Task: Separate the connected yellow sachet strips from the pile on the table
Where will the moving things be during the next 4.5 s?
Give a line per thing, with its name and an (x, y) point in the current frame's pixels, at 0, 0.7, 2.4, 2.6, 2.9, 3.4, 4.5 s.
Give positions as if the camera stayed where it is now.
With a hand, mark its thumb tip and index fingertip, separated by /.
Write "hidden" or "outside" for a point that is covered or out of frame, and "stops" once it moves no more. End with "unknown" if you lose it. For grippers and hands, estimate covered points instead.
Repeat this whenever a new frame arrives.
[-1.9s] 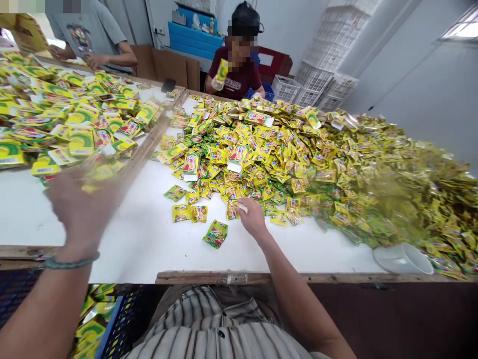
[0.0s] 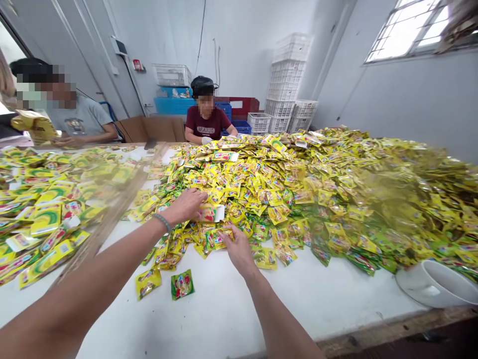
yellow printed carton: (209, 213) (200, 262) hidden hidden hidden hidden hidden
small bunch of yellow sachets: hidden hidden (220, 254) (216, 254) (216, 251) hidden (208, 248)
left hand: (201, 214)/(205, 205) (199, 255)/(196, 252) unknown
right hand: (220, 232)/(221, 232) (222, 235)/(222, 234) (216, 248)/(217, 246) (217, 260)/(213, 254) (214, 248)/(215, 249) unknown

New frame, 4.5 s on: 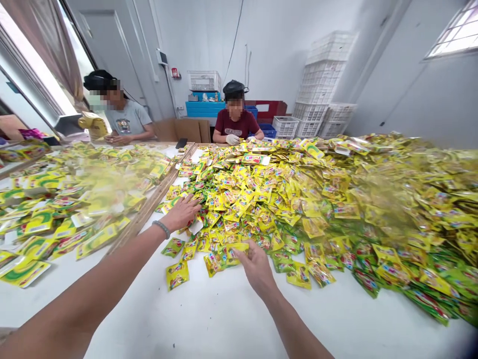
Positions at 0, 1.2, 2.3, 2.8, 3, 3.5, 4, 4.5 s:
yellow printed carton: (192, 218) (221, 272) (216, 276) (218, 276) (208, 270) hidden hidden hidden
bunch of green and yellow sachets: hidden hidden hidden hidden hidden (223, 269) (221, 260) (227, 257)
left hand: (189, 214)/(198, 212) (226, 260)/(220, 252) (221, 263)/(217, 255) (229, 261)/(224, 256) (210, 254)/(204, 248) (180, 253)/(176, 264) (222, 263)/(216, 266) (218, 255)/(210, 261)
right hand: (233, 248)/(236, 250) (240, 245)/(242, 245) (231, 258)/(238, 249) (227, 259)/(228, 249) (236, 248)/(236, 241) (227, 267)/(229, 269) (220, 269)/(230, 261) (229, 255)/(231, 255)

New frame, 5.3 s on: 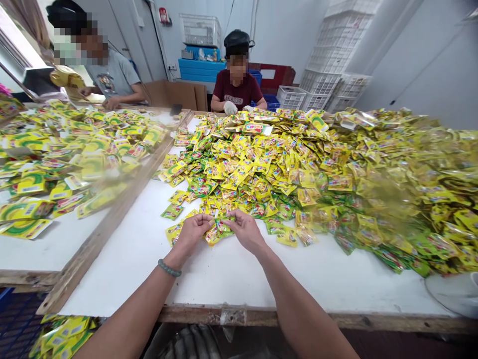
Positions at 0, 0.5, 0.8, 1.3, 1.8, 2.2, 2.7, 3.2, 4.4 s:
yellow printed carton: hidden hidden hidden hidden (179, 171) (214, 200) (215, 227) (221, 234) (157, 196)
bunch of green and yellow sachets: (220, 227) (221, 227) (224, 223) (224, 221) (229, 219) (240, 212) (256, 204) (237, 213) hidden
left hand: (220, 223)/(215, 220) (219, 223)/(213, 229) (223, 221)/(218, 227) (225, 222)/(218, 227) (189, 168)/(177, 158) (211, 199)/(199, 188) (226, 218)/(218, 210) (232, 228)/(227, 220) (166, 188)/(158, 187)
right hand: (222, 221)/(225, 221) (224, 220)/(228, 223) (228, 217)/(231, 219) (224, 217)/(225, 217) (228, 210)/(231, 213) (234, 209)/(238, 205) (246, 203)/(249, 199) (234, 216)/(235, 208) (231, 216)/(230, 207)

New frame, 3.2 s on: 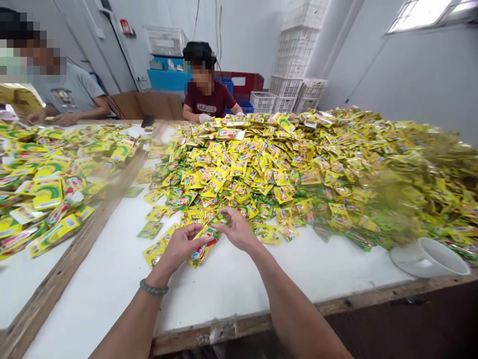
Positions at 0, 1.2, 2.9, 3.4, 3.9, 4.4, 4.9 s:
yellow printed carton: (203, 246) (129, 216) hidden hidden hidden hidden hidden
yellow printed carton: hidden hidden hidden hidden (198, 135) (185, 197) (181, 221)
bunch of yellow and green sachets: hidden hidden (216, 222) (221, 221) (224, 219) (227, 206) (237, 203)
left hand: (214, 238)/(210, 230) (138, 207)/(130, 206) (218, 219)/(213, 219) (207, 144)/(208, 124) (198, 135)/(201, 135) (175, 193)/(179, 194) (188, 227)/(177, 220)

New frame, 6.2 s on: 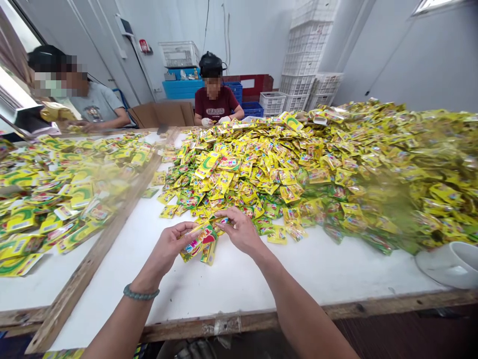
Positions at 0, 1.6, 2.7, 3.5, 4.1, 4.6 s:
yellow printed carton: (209, 250) (209, 250) (197, 242) (212, 244) (213, 253) (195, 242)
right hand: (217, 224)/(212, 218) (266, 234)/(257, 227) (228, 219)/(234, 220) (234, 225)/(229, 224) (234, 235)/(226, 236) (225, 225)/(226, 216)

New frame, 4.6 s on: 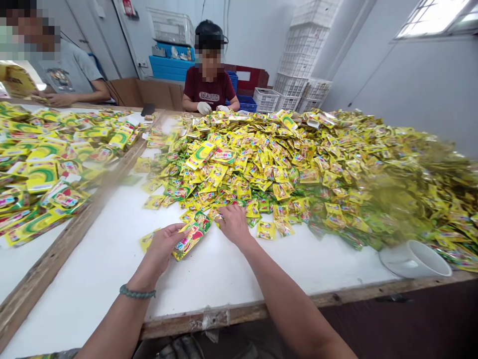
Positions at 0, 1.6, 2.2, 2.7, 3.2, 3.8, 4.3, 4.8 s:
yellow printed carton: (190, 236) (198, 243) (195, 250) hidden hidden hidden hidden hidden
yellow printed carton: (200, 155) (200, 155) (200, 155) (200, 155) (200, 155) (200, 155) (203, 153) (196, 163)
bunch of green and yellow sachets: hidden hidden hidden (242, 208) (229, 213) (219, 220) (231, 210) (236, 206)
left hand: (197, 233)/(190, 226) (206, 232)/(203, 225) (204, 241)/(200, 231) (198, 213)/(189, 215) (231, 222)/(222, 215) (222, 217)/(211, 215) (218, 168)/(207, 165) (214, 173)/(199, 152)
right hand: (216, 219)/(217, 210) (213, 229)/(209, 232) (217, 226)/(213, 211) (241, 209)/(240, 206) (237, 211)/(234, 204) (221, 216)/(227, 208) (228, 208)/(227, 211) (234, 202)/(231, 202)

